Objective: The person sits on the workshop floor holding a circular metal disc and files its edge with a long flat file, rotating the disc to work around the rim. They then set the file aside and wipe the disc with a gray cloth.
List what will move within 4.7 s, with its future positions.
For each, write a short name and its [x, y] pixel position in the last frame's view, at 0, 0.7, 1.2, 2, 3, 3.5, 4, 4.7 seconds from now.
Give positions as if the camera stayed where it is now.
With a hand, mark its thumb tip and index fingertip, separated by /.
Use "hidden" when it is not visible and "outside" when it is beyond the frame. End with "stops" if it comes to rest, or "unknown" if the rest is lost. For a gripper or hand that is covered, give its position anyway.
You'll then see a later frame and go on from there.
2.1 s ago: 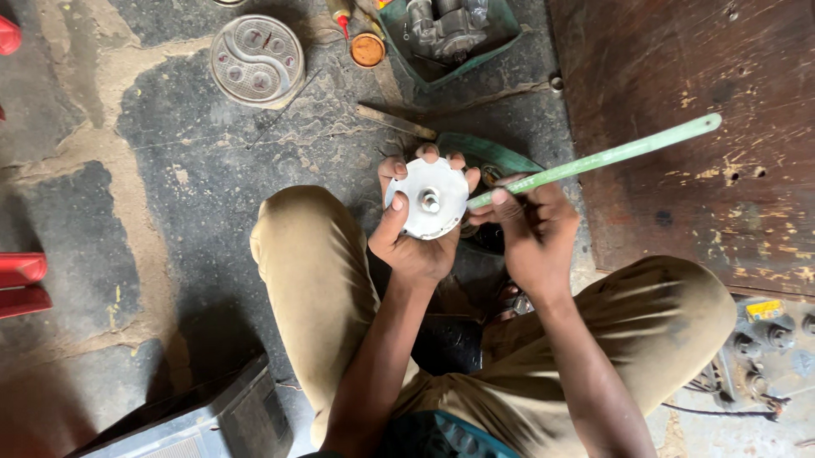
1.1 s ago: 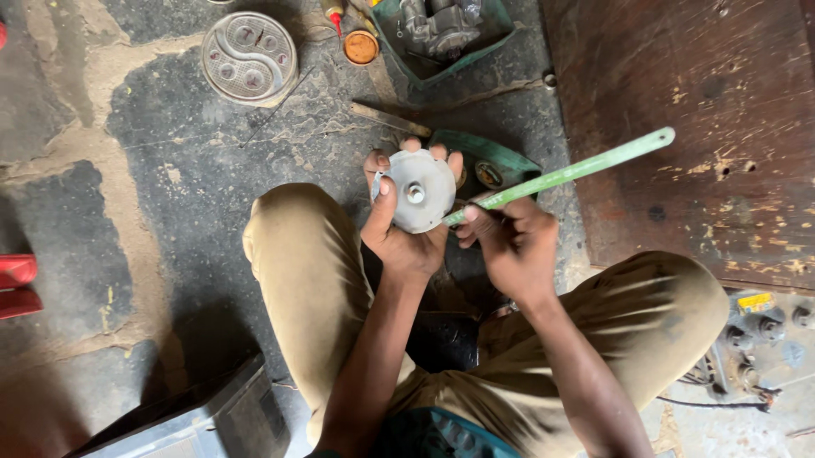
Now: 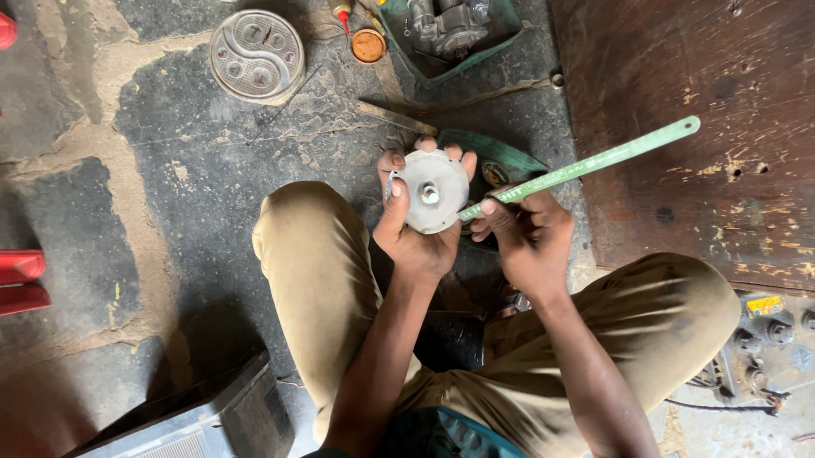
round metal disc with center stud: [429, 192] [428, 193] [424, 191] [422, 192] [426, 187] [445, 194] [435, 202] [416, 207]
long flat green file blade: [579, 168] [580, 167] [574, 169] [580, 159] [567, 172] [604, 155] [630, 154] [582, 159]
left hand: [395, 185]/[402, 168] [392, 186]/[400, 166] [388, 187]/[398, 167] [397, 182]/[393, 167] [401, 176]/[392, 164] [386, 201]/[409, 175] [378, 191]/[412, 185] [355, 192]/[391, 203]
right hand: [486, 202]/[487, 205] [485, 202]/[486, 202] [477, 203]/[475, 204] [484, 199]/[485, 199] [482, 201]/[485, 200] [502, 189]/[506, 184] [510, 188]/[511, 183] [487, 203]/[493, 203]

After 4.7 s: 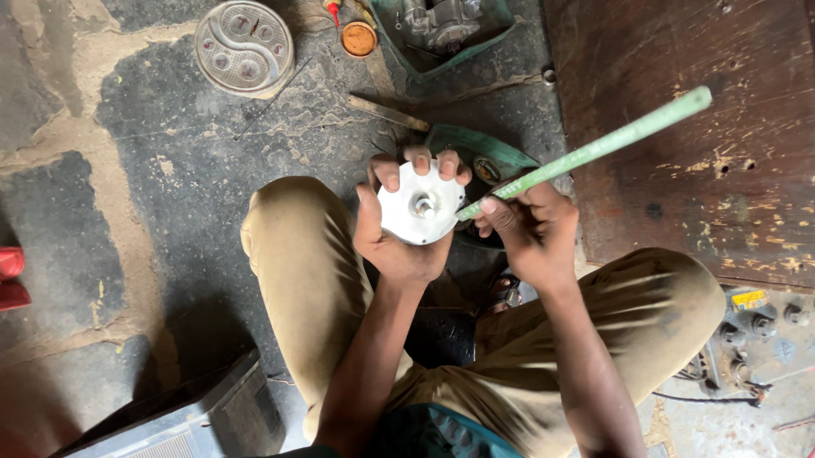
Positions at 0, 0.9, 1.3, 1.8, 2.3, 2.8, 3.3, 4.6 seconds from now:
round metal disc with center stud: [422, 202] [418, 200] [414, 199] [414, 198] [411, 198] [409, 191] [413, 192] [406, 190]
long flat green file blade: [583, 155] [585, 154] [560, 163] [592, 149] [577, 156] [543, 166] [563, 159] [557, 153]
left hand: [360, 188]/[396, 198] [350, 185]/[390, 196] [344, 185]/[385, 195] [342, 182]/[383, 194] [344, 184]/[383, 194] [342, 180]/[379, 175] [341, 181]/[381, 174] [335, 179]/[378, 172]
right hand: [489, 199]/[494, 199] [478, 203]/[484, 206] [470, 210]/[475, 209] [479, 200]/[482, 203] [470, 208]/[474, 209] [465, 206]/[470, 206] [469, 204]/[472, 208] [470, 197]/[474, 199]

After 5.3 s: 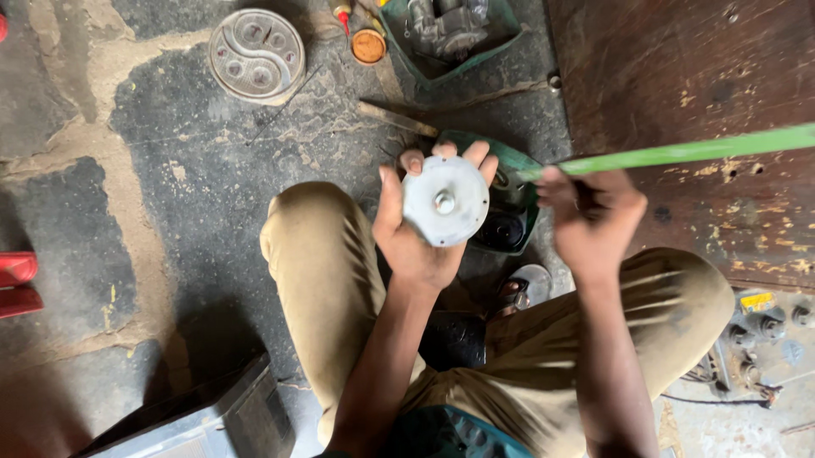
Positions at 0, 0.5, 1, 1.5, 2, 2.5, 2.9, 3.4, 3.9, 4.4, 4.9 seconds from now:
round metal disc with center stud: [444, 201] [454, 251] [468, 197] [495, 222] [474, 197] [463, 194] [468, 196] [461, 196] [446, 191] stops
long flat green file blade: [675, 153] [694, 157] [652, 169] [655, 175] [653, 146] [627, 150] [651, 147] [645, 155] [607, 166] [589, 173] [608, 159]
left hand: [380, 171]/[419, 179] [361, 233]/[413, 202] [392, 192]/[445, 152] [429, 186]/[495, 168] [426, 174]/[461, 164] [418, 173]/[453, 163] [420, 173]/[455, 166] [408, 178]/[442, 166] [373, 186]/[421, 177] [372, 187]/[413, 181] [372, 186]/[411, 184]
right hand: [549, 175]/[548, 177] [608, 171]/[608, 180] [546, 213]/[544, 204] [537, 195]/[541, 186] [541, 188]/[542, 176] [527, 191]/[522, 185] [528, 191]/[526, 187] [517, 202]/[516, 202] [497, 211]/[500, 207] [493, 210]/[497, 204] [498, 203]/[500, 200]

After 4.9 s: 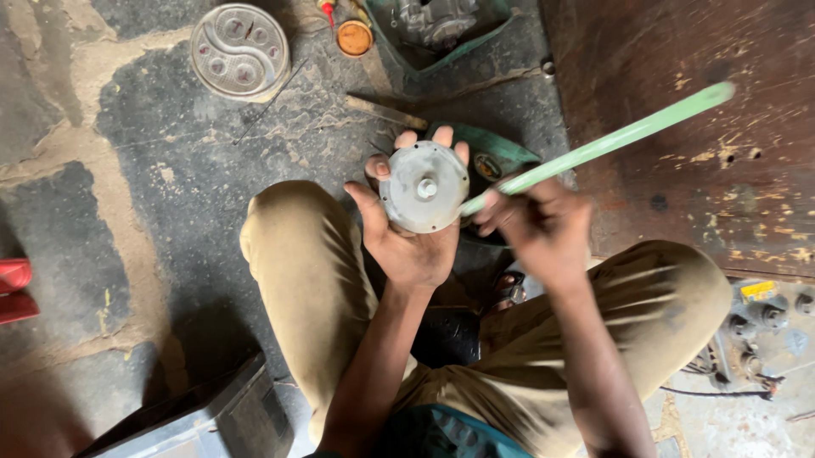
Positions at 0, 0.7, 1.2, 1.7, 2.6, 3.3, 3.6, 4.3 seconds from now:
round metal disc with center stud: [425, 187] [422, 185] [425, 188] [425, 190] [417, 190] [418, 208] [426, 206] [407, 203]
long flat green file blade: [596, 149] [559, 164] [555, 166] [570, 156] [552, 169] [573, 169] [596, 163] [618, 187]
left hand: [348, 186]/[388, 182] [349, 183]/[389, 181] [350, 184]/[390, 179] [349, 185]/[389, 180] [346, 185]/[380, 176] [380, 209]/[378, 196] [396, 210]/[387, 162] [388, 223]/[386, 175]
right hand: [483, 198]/[485, 195] [469, 208]/[476, 202] [467, 210]/[474, 204] [465, 209]/[472, 202] [460, 218]/[468, 210] [473, 212]/[482, 213] [488, 202]/[494, 200] [486, 210]/[492, 204]

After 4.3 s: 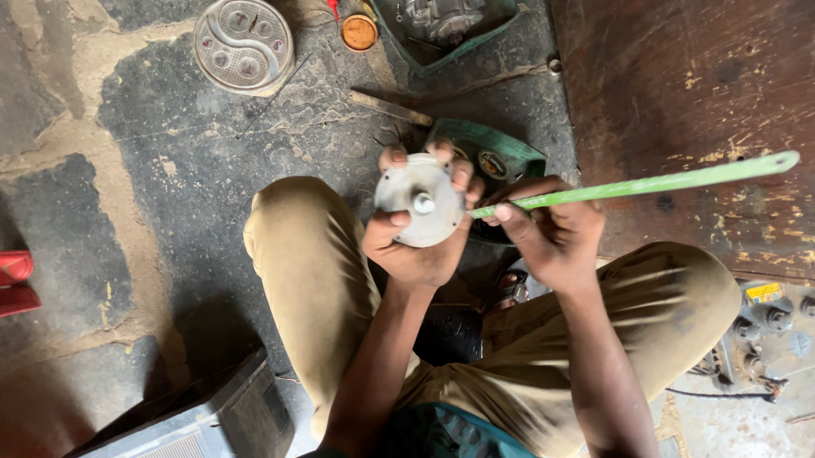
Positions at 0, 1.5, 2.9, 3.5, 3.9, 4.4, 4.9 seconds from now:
round metal disc with center stud: [420, 201] [425, 201] [431, 199] [421, 198] [489, 316] [292, 224] [321, 206]
long flat green file blade: [633, 187] [612, 170] [620, 164] [677, 143] [649, 144] [421, 262] [390, 277]
left hand: [401, 221]/[400, 173] [395, 210]/[409, 175] [366, 193]/[416, 161] [364, 179]/[416, 148] [486, 347]/[497, 284] [214, 225]/[238, 188] [255, 194]/[299, 154]
right hand: [497, 208]/[504, 203] [484, 210]/[492, 209] [498, 205]/[502, 208] [564, 170]/[559, 174] [543, 179]/[544, 182] [447, 275]/[450, 272] [297, 222]/[306, 224]

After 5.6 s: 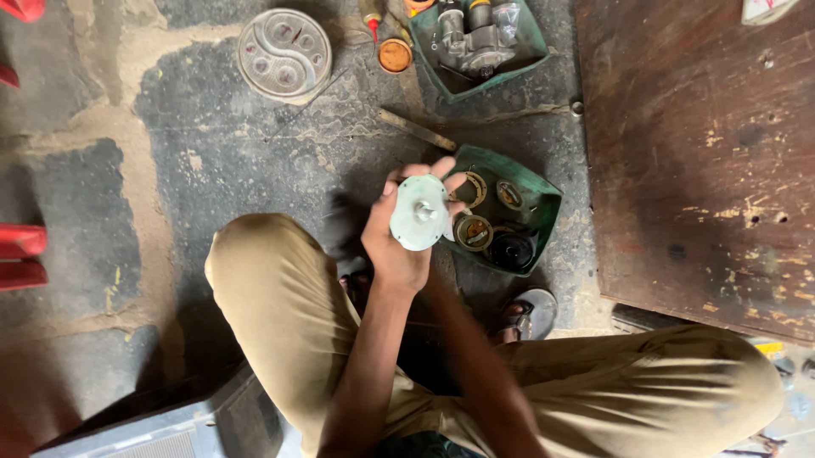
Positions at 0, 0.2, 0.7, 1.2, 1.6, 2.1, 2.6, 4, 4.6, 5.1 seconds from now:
round metal disc with center stud: [420, 211] [431, 208] [472, 219] [470, 224] [460, 226] [444, 216] [453, 225] [452, 219] [449, 224] [441, 223]
dark gray cloth: [348, 226] [526, 203] [500, 236] [499, 251] [492, 250] [476, 244] [473, 271] [485, 245] [483, 238] [471, 253]
left hand: [388, 188]/[423, 170] [412, 190]/[432, 167] [449, 215]/[467, 192] [454, 223]/[474, 209] [435, 218]/[458, 213] [410, 208]/[446, 197] [401, 210]/[462, 186] [394, 208]/[452, 156] [390, 214]/[453, 169] [383, 216]/[440, 167]
right hand: [378, 216]/[379, 206] [499, 217]/[507, 200] [493, 241]/[490, 215] [485, 263]/[490, 240] [479, 252]/[480, 238] [466, 247]/[462, 237] [481, 238]/[472, 229] [478, 252]/[471, 235] [482, 254]/[471, 240] [464, 264]/[459, 240]

